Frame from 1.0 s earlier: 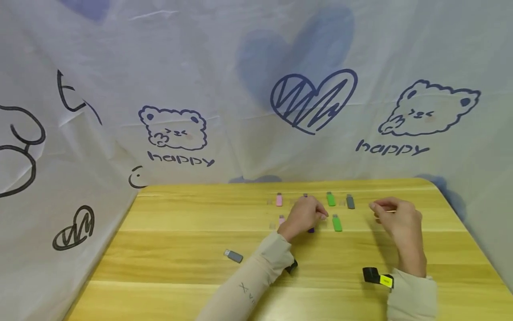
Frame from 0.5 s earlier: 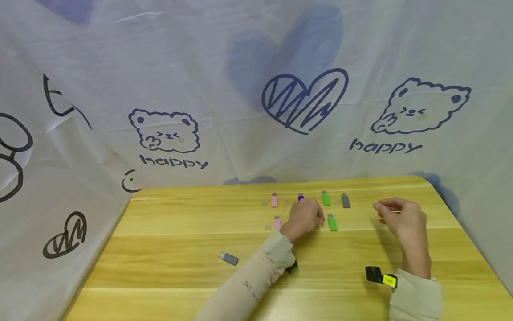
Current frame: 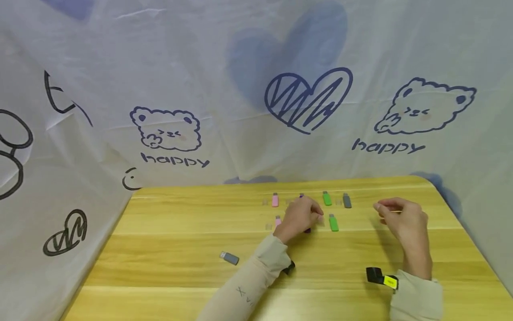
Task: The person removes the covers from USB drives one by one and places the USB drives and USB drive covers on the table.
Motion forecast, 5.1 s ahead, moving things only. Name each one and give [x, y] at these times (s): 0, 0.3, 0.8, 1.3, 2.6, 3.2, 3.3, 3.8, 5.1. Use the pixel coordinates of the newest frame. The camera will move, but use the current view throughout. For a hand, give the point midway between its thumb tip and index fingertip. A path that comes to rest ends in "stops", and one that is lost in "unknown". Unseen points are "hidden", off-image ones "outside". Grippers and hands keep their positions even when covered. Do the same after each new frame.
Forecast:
gray USB drive: [231, 259] [231, 259] [231, 259] [231, 259] [228, 257] [258, 228] [264, 223] [273, 214] [293, 205]
clear USB cover: [223, 255] [223, 255] [223, 255] [223, 255] [222, 256] [250, 225] [257, 220] [266, 212] [238, 201]
left hand: [317, 212] [294, 200] [249, 190] [233, 190] [217, 194] [229, 194] [236, 195] [256, 204] [237, 201]
right hand: [369, 202] [361, 198] [343, 194] [295, 205] [226, 253] [251, 226] [256, 220] [270, 211] [291, 201]

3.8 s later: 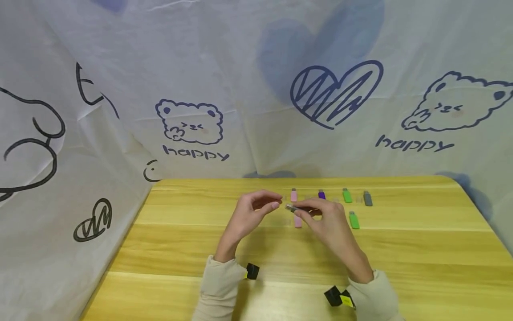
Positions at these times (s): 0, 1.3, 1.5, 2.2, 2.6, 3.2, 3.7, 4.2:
gray USB drive: [296, 210] [317, 201] [341, 195] [386, 205] [378, 219] stops
clear USB cover: [288, 207] [260, 196] [263, 197] [274, 201] [299, 211] [344, 215] hidden hidden
left hand: [278, 199] [259, 195] [262, 195] [273, 198] [295, 209] [338, 212] [365, 212] [363, 216]
right hand: [292, 207] [314, 197] [335, 193] [378, 201] [370, 211] [372, 215] [409, 205] [412, 206]

